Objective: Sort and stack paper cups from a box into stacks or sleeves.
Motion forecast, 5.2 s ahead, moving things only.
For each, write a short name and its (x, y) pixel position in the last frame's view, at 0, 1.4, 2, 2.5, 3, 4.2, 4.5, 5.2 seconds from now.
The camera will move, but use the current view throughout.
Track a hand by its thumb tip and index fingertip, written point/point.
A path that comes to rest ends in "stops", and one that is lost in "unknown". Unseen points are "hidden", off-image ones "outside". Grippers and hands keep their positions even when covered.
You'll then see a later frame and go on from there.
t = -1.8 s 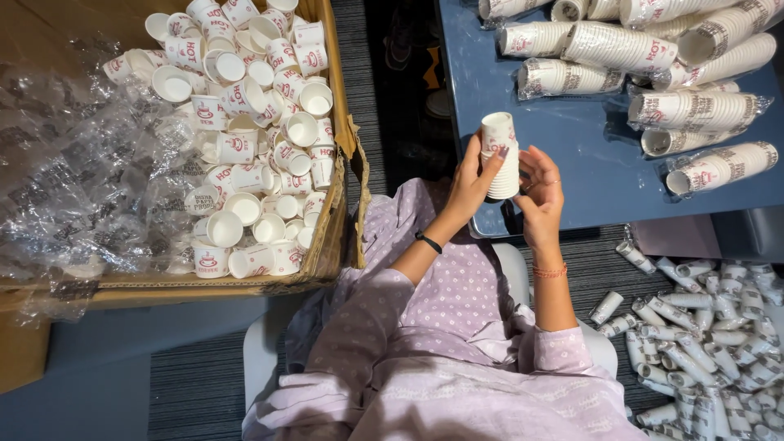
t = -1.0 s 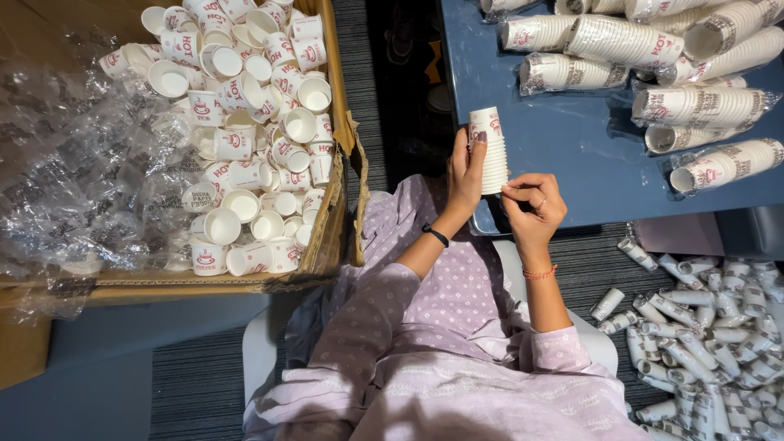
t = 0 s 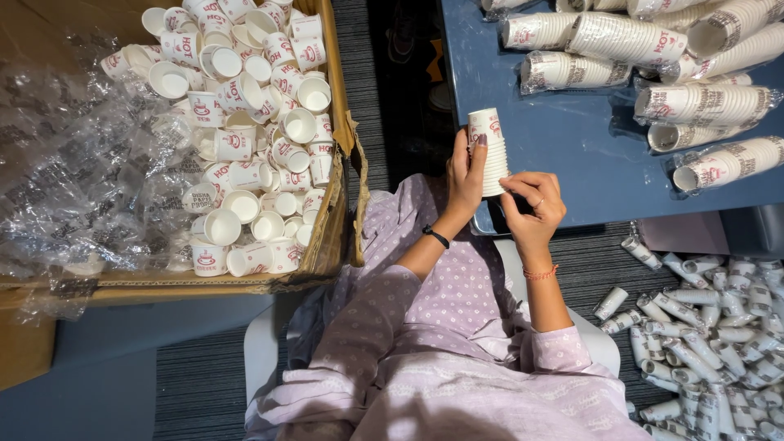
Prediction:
stack of paper cups: (489, 153) (490, 157) (493, 159) (494, 160) (495, 159) (515, 153) (523, 153) (514, 149)
left hand: (483, 141)/(480, 129) (486, 146)/(482, 128) (489, 149)/(483, 127) (492, 150)/(485, 128) (493, 151)/(486, 128) (507, 191)/(486, 134) (506, 193)/(493, 140) (497, 184)/(485, 143)
right hand: (504, 190)/(504, 182) (499, 190)/(501, 172) (501, 193)/(501, 170) (497, 192)/(503, 164) (494, 189)/(501, 164) (530, 186)/(553, 150) (465, 207)/(484, 197) (279, 132)/(261, 84)

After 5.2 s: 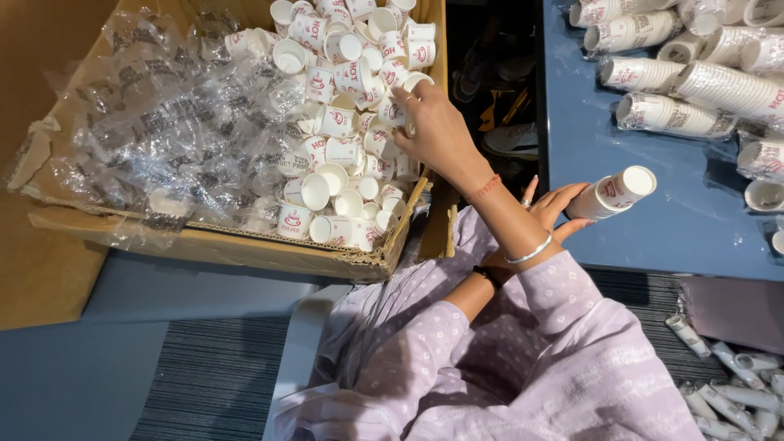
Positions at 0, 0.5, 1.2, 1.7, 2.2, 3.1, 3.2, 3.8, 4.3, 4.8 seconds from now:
white printed paper cup: (402, 113) (712, 173) (625, 184) (629, 188) (631, 184) (631, 187) (631, 187) (631, 187) hidden hidden
white printed paper cup: hidden hidden hidden hidden hidden (427, 170) (477, 168) (651, 134) (656, 171) hidden
white printed paper cup: hidden hidden hidden hidden (336, 176) (443, 125) (505, 126) outside outside (680, 171)
left hand: (589, 224)/(585, 183) (581, 219)/(583, 183) (585, 219)/(583, 183) (592, 223)/(585, 179) (588, 219)/(584, 181) (596, 229)/(581, 169) (566, 200)/(560, 177) (650, 166)/(628, 125) (655, 194)/(647, 155) (621, 212)/(619, 161)
right hand: (399, 135)/(397, 90) (683, 186)/outside (609, 202)/(649, 181) (460, 201)/(471, 152) (347, 193)/(340, 172) (458, 156)/(457, 139) (516, 162)/(516, 145) (754, 149)/(773, 163) (739, 177)/outside (668, 183)/(718, 160)

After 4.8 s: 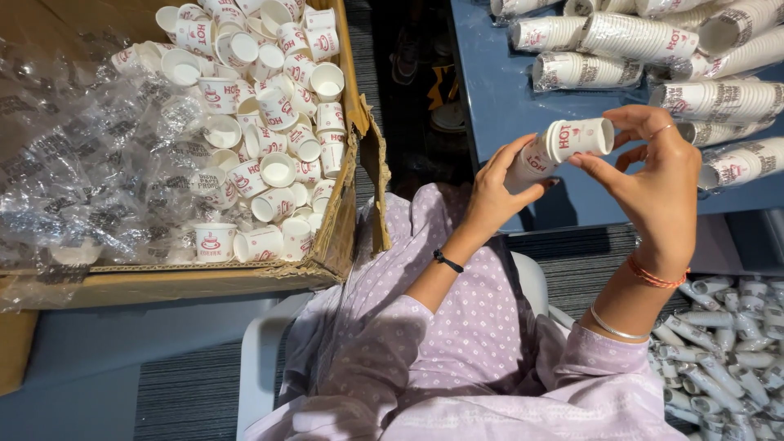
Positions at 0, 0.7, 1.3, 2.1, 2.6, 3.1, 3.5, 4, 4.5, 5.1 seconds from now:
stack of paper cups: (534, 162) (564, 162) (548, 169) (540, 176) (542, 172) (542, 164) (542, 166) (545, 160) (554, 166) (544, 168)
white printed paper cup: (579, 138) (577, 152) (565, 155) hidden hidden hidden hidden hidden hidden hidden
white printed paper cup: hidden hidden (294, 139) (575, 157) (564, 154) (565, 145) (579, 140) (565, 142) (572, 147) hidden
white printed paper cup: hidden hidden hidden hidden hidden hidden hidden hidden (355, 127) (579, 136)
white printed paper cup: hidden hidden hidden hidden hidden hidden hidden (284, 168) (360, 81) (612, 121)
left hand: (543, 185)/(531, 135) (549, 179)/(539, 151) (543, 204)/(531, 152) (536, 205)/(531, 157) (534, 205)/(527, 155) (530, 198)/(520, 151) (526, 189)/(519, 145) (528, 195)/(515, 150) (532, 200)/(520, 155) (527, 200)/(522, 159)
right hand: (572, 152)/(610, 122) (414, 151)/(414, 117) (309, 158)/(302, 134) (583, 172)/(593, 147) (539, 195)/(604, 131) (541, 191)/(617, 136) (457, 160)/(468, 141) (290, 221)/(273, 197) (358, 151)/(362, 107) (563, 151)/(599, 135)

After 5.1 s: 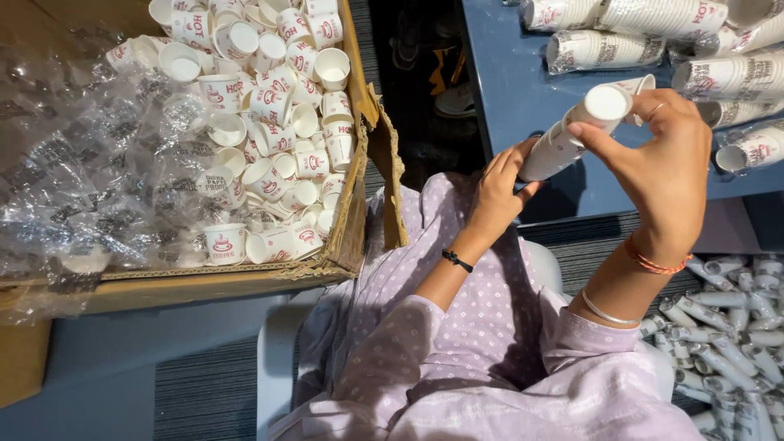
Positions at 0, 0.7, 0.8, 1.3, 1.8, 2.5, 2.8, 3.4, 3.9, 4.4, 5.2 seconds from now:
stack of paper cups: (555, 148) (561, 144) (560, 145) (560, 143) (566, 136) (557, 137) stops
white printed paper cup: (598, 113) (585, 124) (582, 125) hidden hidden hidden hidden hidden hidden hidden hidden
white printed paper cup: (635, 96) (705, 98) (689, 103) (599, 117) (590, 114) (578, 120) stops
clear plastic sleeve: hidden hidden hidden hidden hidden hidden (155, 67) (519, 254) (536, 225) (658, 162) (596, 90)
left hand: (538, 183)/(533, 139) (541, 183)/(531, 139) (539, 183)/(530, 138) (542, 182)/(532, 137) (544, 185)/(527, 126) (185, 142)/(116, 86) (141, 111)/(134, 101) (531, 256)/(511, 240) (536, 172)/(547, 170) (537, 129)/(550, 131) (523, 132)/(530, 124)
right hand: (580, 129)/(619, 111) (681, 117)/(702, 78) (661, 120)/(684, 82) (571, 136)/(606, 93) (566, 138)/(650, 95) (575, 167)/(624, 117) (605, 166)/(634, 122) (559, 242)/(605, 191) (602, 168)/(606, 174) (610, 136)/(622, 132) (591, 129)/(585, 133)

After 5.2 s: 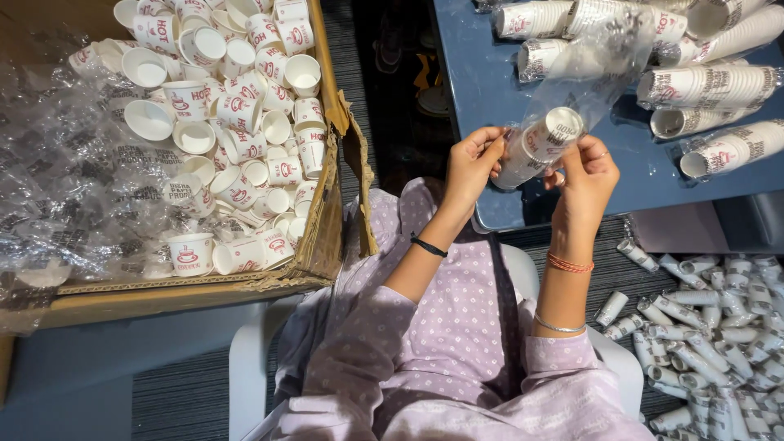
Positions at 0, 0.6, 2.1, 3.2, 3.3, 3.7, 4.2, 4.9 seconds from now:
stack of paper cups: (535, 149) (536, 147) (559, 141) (513, 134) (518, 132) (511, 132) (514, 132) (521, 131)
clear plastic sleeve: (573, 98) (560, 124) (563, 136) (513, 132) (518, 132) (511, 129) (514, 129) (521, 129)
left hand: (503, 139)/(511, 131) (533, 169)/(521, 108) (522, 208)/(521, 143) (520, 199)/(517, 193) (510, 188)/(507, 180) (498, 172)/(493, 145) (493, 173)/(491, 169) (510, 174)/(497, 176)
right hand: (569, 138)/(563, 141) (604, 156)/(640, 116) (552, 173)/(571, 161) (535, 178)/(546, 192) (533, 175)/(544, 188) (521, 183)/(529, 188) (521, 177)/(528, 187) (533, 171)/(533, 178)

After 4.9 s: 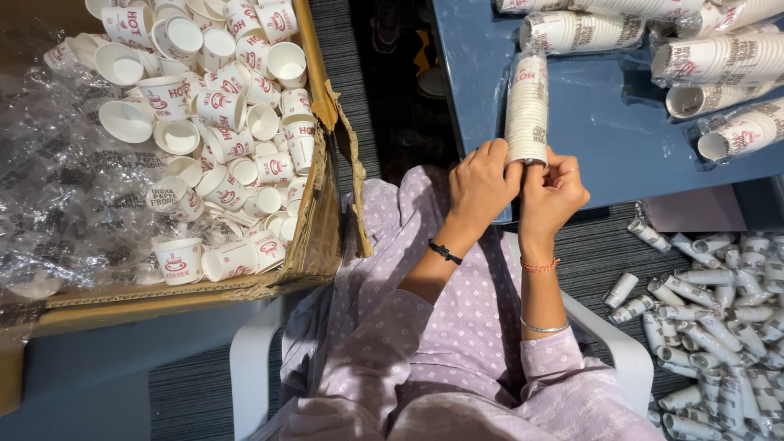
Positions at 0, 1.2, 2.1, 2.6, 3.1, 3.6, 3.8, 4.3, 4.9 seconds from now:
stack of paper cups: (527, 110) (645, 89) (621, 109) stops
clear plastic sleeve: (527, 108) (645, 89) (621, 109) stops
nested pair of paper cups: hidden hidden (285, 109) (265, 134) (383, 71) (520, 168) (512, 165) (526, 161) (488, 188)
left hand: (515, 157)/(501, 160) (514, 147)/(500, 165) (517, 207)/(514, 178) (520, 207)/(518, 180) (518, 210)/(518, 183) (520, 196)/(475, 138) (518, 182)/(482, 129) (522, 183)/(510, 150) (406, 315)/(404, 250)
right hand: (540, 153)/(540, 160) (595, 151)/(623, 122) (294, 147)/(276, 147) (276, 167)/(255, 135) (367, 92)/(371, 32) (509, 183)/(515, 153) (493, 143)/(510, 111) (277, 107)/(258, 77) (303, 96)/(286, 89)

